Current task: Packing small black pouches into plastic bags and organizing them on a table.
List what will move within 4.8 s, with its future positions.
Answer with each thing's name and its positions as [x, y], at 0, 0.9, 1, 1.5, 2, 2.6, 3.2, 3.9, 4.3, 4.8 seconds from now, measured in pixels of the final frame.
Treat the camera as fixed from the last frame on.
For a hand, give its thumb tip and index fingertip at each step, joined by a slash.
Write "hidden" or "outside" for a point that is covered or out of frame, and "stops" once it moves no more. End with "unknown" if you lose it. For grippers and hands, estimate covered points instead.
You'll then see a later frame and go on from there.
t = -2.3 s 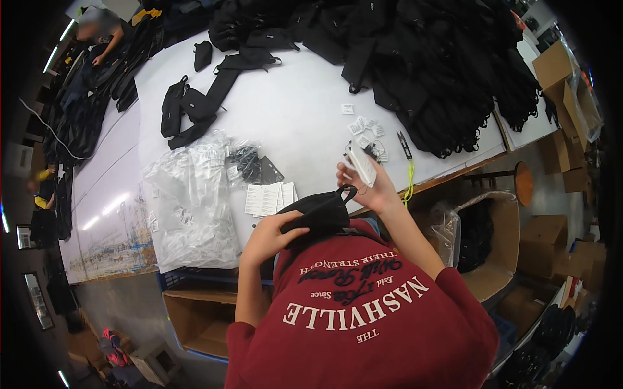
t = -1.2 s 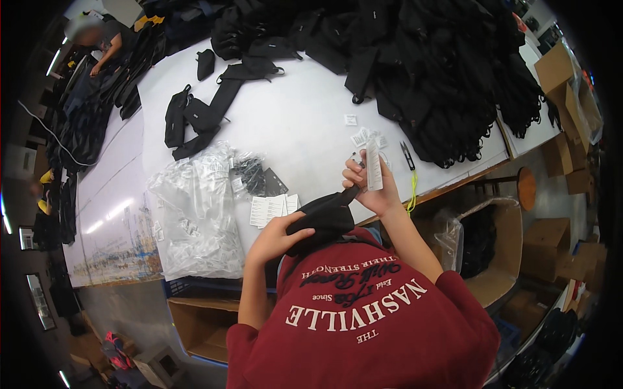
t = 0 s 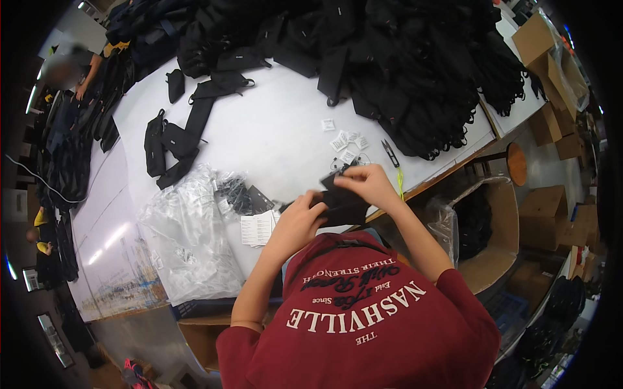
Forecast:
black zip pouch: [336, 208] [376, 173] [374, 166] [348, 154] [342, 166] [374, 171] [343, 170] [355, 170] [349, 177] [305, 118]
small white silica gel packet: hidden [331, 151] [330, 138] hidden hidden hidden hidden hidden hidden hidden
left hand: [323, 220]/[324, 210] [332, 152]/[326, 146] [335, 144]/[328, 140] [331, 164]/[316, 156] [333, 165]/[320, 158] [376, 161]/[366, 159] [324, 162]/[335, 157] [330, 174]/[323, 170] [330, 181]/[323, 181] [285, 122]/[279, 120]
right hand: [339, 181]/[346, 183] [397, 185]/[398, 178] [397, 175]/[399, 170] [384, 159]/[384, 152] [401, 149]/[399, 152] [386, 128]/[386, 121] [397, 189]/[393, 185] [390, 176]/[385, 162] [383, 170]/[379, 158] [373, 142]/[364, 128]

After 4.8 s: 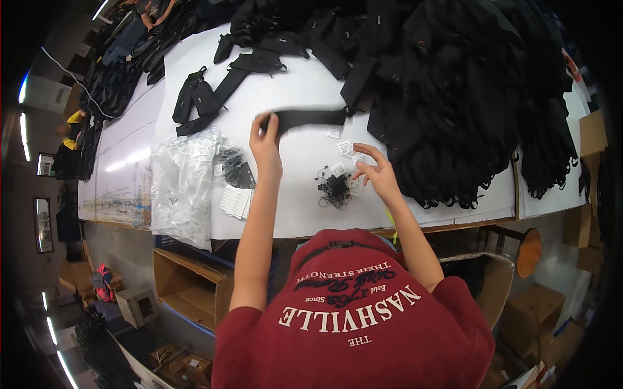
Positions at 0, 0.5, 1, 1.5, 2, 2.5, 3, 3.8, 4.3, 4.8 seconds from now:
black zip pouch: [304, 118] [325, 56] stops
black tag string: hidden hidden [323, 176] [326, 190] [328, 199] [345, 209] [342, 216] [339, 206] [349, 207] [345, 199]
white printed tag card: hidden hidden hidden hidden [236, 201] [240, 198] [258, 189] [305, 199] [342, 222] hidden
black tag card: hidden hidden hidden hidden [246, 175] [246, 175] [246, 175] [315, 203] [331, 222] [341, 219]
left hand: [273, 117]/[273, 113] [321, 172]/[312, 166] [323, 178]/[319, 176] [321, 187]/[319, 188] [318, 212]/[318, 214] [249, 202]/[244, 199] [266, 193]/[259, 191] [304, 195]/[307, 187] [330, 205]/[338, 196] [338, 209]/[341, 197]
right hand: [358, 164]/[357, 148] [370, 193]/[365, 191] [358, 193]/[353, 193] [337, 198]/[328, 201] [348, 178]/[340, 185] [351, 203]/[348, 212] [345, 209]/[345, 218] [346, 202]/[341, 211] [354, 206]/[352, 214] [349, 206]/[352, 208]

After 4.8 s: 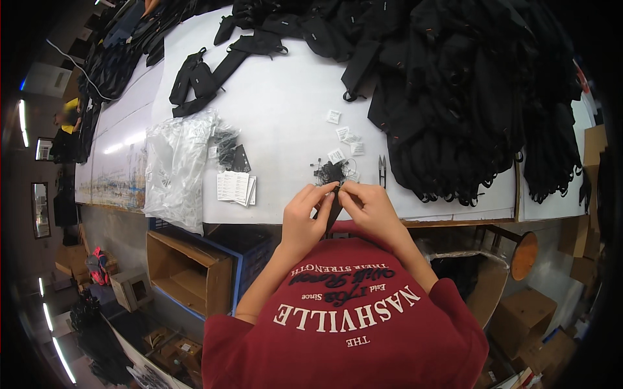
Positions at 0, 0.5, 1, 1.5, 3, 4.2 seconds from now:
black zip pouch: [268, 43] [268, 43] [268, 43] [266, 42] [246, 153] [215, 162]
black tag string: [339, 187] [328, 181] [322, 164] [336, 115] [261, 176] [254, 181]
black tag card: [333, 208] [322, 206] [315, 177] [314, 107] [261, 186] [239, 192]
left hand: [331, 197]/[335, 185] [325, 194]/[326, 179] [316, 164]/[319, 165] [288, 55]/[286, 61] [249, 177]/[249, 175] [252, 184]/[256, 185]
right hand: [343, 195]/[346, 197] [332, 184]/[330, 185] [325, 163]/[324, 170] [339, 117]/[336, 120] [273, 179]/[275, 175] [256, 177]/[259, 172]

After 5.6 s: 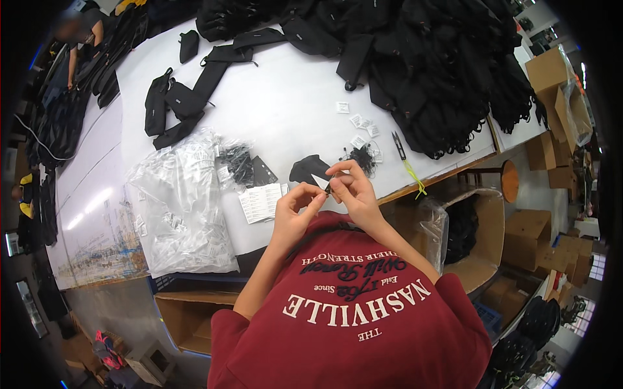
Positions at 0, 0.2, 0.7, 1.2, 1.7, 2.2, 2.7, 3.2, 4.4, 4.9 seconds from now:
black zip pouch: [310, 170] [308, 171] [303, 172] [318, 194] [329, 209] [323, 210] [322, 209] [313, 210] [321, 221] [317, 215]
black tag string: [327, 191] [326, 194] [318, 194] [350, 179] [390, 186] [395, 186] [392, 194] hidden hidden hidden
white printed tag card: [320, 181] [321, 183] [318, 188] [328, 181] [356, 177] hidden hidden hidden hidden hidden
black tag card: [335, 194] [334, 198] [327, 204] [344, 175] [377, 176] [378, 184] [375, 184] hidden [397, 140] [358, 131]
left hand: [322, 197]/[323, 196] [321, 200]/[323, 201] [317, 201]/[318, 201] [317, 171]/[325, 173] [314, 210]/[317, 190] [304, 219]/[300, 212] [303, 214]/[301, 210] [291, 226]/[300, 212] [310, 243]/[311, 234] [317, 237]/[313, 228]
right hand: [333, 180]/[330, 175] [330, 186]/[329, 178] [320, 190]/[319, 184] [353, 168]/[348, 157] [410, 170]/[403, 159] [412, 171]/[406, 163] [409, 182]/[405, 176] [338, 190]/[313, 173] [401, 143]/[401, 141] [364, 125]/[361, 144]

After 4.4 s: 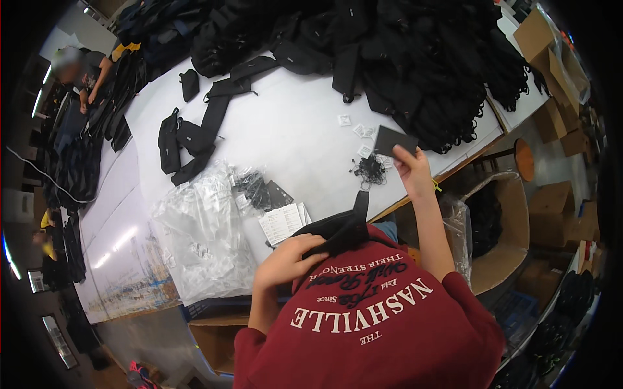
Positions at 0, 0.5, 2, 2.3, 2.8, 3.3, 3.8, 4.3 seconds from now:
black zip pouch: [334, 233] [330, 228] [350, 201] [357, 195] [327, 173] [307, 185] [320, 191] [314, 185]
small white silica gel packet: [345, 120] [345, 120] [345, 120] [327, 128] hidden hidden hidden hidden
black tag card: [395, 143] [356, 142] hidden hidden hidden hidden hidden hidden
left hand: [326, 255]/[327, 247] [331, 249]/[327, 241] [341, 132]/[340, 120] [331, 139]/[328, 134] [307, 171]/[283, 152] [308, 186]/[301, 176] [321, 196]/[316, 185] [315, 185]/[318, 177]
right hand: [399, 145]/[399, 143] [361, 135]/[362, 154] [365, 216]/[372, 211] [369, 205]/[376, 201] [347, 191]/[350, 183] [342, 202]/[342, 193] [332, 157]/[322, 151] [335, 168]/[335, 163]

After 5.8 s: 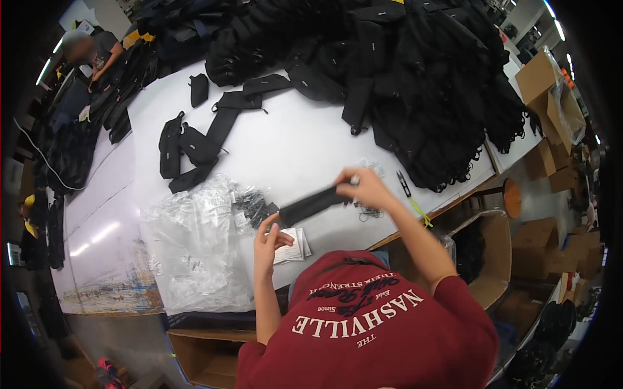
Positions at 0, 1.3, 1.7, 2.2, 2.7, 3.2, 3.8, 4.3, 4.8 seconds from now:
black tag string: hidden hidden hidden [350, 195] [346, 172] [331, 201] [313, 205] [308, 226] [309, 225]
white printed tag card: [285, 248] [276, 244] [273, 244] [273, 244] [268, 243] [277, 242] [285, 231] hidden hidden
left hand: [278, 225]/[280, 217] [270, 245]/[252, 239] [273, 246]/[249, 240] [271, 246]/[253, 239] [264, 243]/[258, 246] [279, 237]/[262, 234] [297, 230]/[290, 223] [305, 234]/[301, 235] [305, 234]/[300, 239]
right hand: [341, 191]/[340, 185] [355, 198]/[357, 196] [354, 198]/[357, 196] [350, 197]/[353, 196] [355, 170]/[360, 171] [339, 196]/[343, 194] [312, 207]/[315, 211] [310, 229]/[311, 226] [310, 229]/[314, 224]

